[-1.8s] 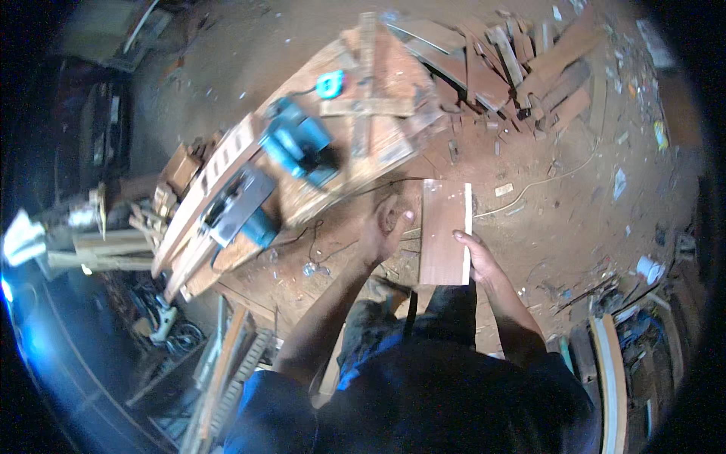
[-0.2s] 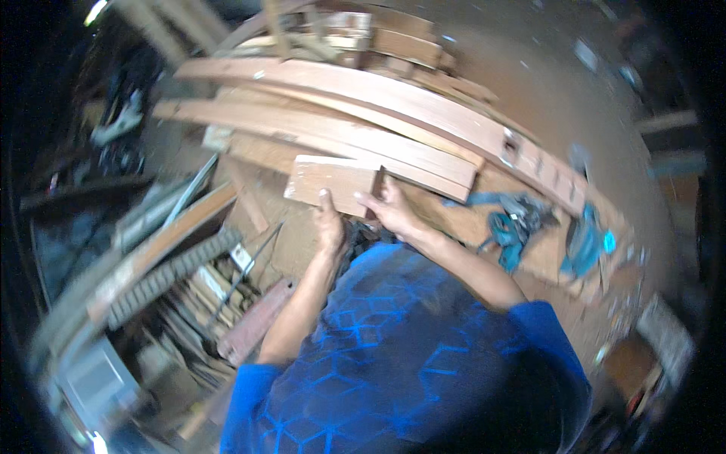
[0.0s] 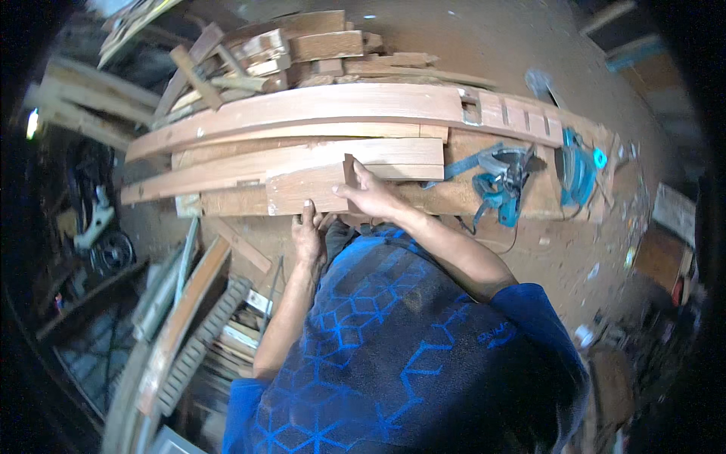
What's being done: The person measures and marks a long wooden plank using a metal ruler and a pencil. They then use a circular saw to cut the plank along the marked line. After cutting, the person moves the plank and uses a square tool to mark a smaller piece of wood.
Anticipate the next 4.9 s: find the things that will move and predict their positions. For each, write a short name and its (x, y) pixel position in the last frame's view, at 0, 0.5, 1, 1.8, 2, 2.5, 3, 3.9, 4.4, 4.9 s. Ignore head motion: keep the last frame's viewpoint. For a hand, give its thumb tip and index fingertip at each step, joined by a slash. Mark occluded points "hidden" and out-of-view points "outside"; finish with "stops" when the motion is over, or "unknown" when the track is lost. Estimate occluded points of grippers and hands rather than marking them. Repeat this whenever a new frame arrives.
short wooden board: (309, 190) (335, 140) (333, 155) (344, 171) stops
blue metal try square: (456, 169) (456, 169) (459, 165) (396, 244) (373, 233) (295, 159) (313, 168) stops
left hand: (308, 203)/(311, 198) (329, 174)/(323, 135) (310, 182)/(319, 138) (333, 196)/(339, 155) (340, 192)/(343, 157) (309, 181)/(313, 156) (313, 180)/(324, 160) (317, 180)/(328, 161) stops
right hand: (338, 185)/(348, 156) (436, 197)/(433, 199) (432, 180)/(436, 183) (390, 274)/(397, 268) (381, 255)/(391, 247) (319, 196)/(321, 190) (315, 308)/(323, 276) (428, 250)/(438, 241) (372, 183)/(379, 179) (373, 183)/(380, 176)

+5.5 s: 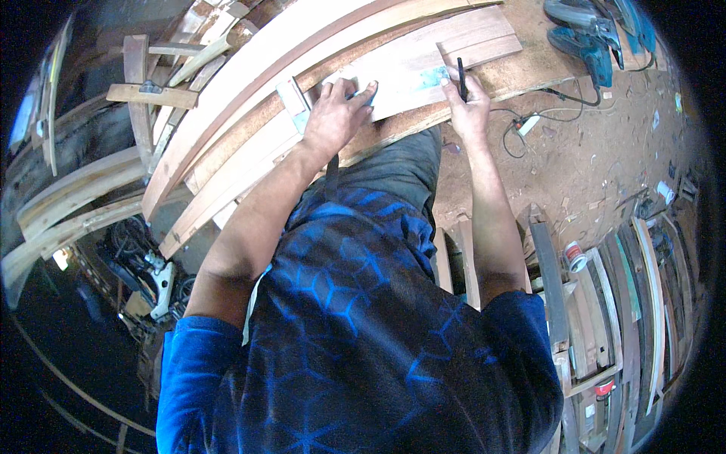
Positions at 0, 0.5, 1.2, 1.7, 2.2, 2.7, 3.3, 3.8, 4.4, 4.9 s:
blue metal try square: (374, 93) (373, 93) (373, 92) (373, 94) (373, 93) (373, 92) (413, 92) (408, 91) (413, 80) (413, 79)
black pencil: (462, 79) (469, 48) (459, 54) (457, 53) (457, 54) (456, 54) (453, 146) (436, 130) (456, 145) (440, 72)
left hand: (368, 111)/(376, 87) (369, 110)/(376, 86) (369, 111)/(376, 87) (370, 111)/(376, 86) (369, 111)/(375, 86) (369, 111)/(375, 86) (413, 83)/(389, 69) (399, 141)/(412, 92) (406, 138)/(423, 92) (404, 142)/(422, 92)
right hand: (446, 81)/(449, 74) (467, 32)/(446, 57) (425, 56)/(443, 65) (428, 57)/(444, 65) (423, 56)/(441, 66) (423, 54)/(437, 65) (419, 137)/(419, 138) (408, 121)/(410, 122) (470, 125)/(456, 122) (433, 72)/(433, 60)

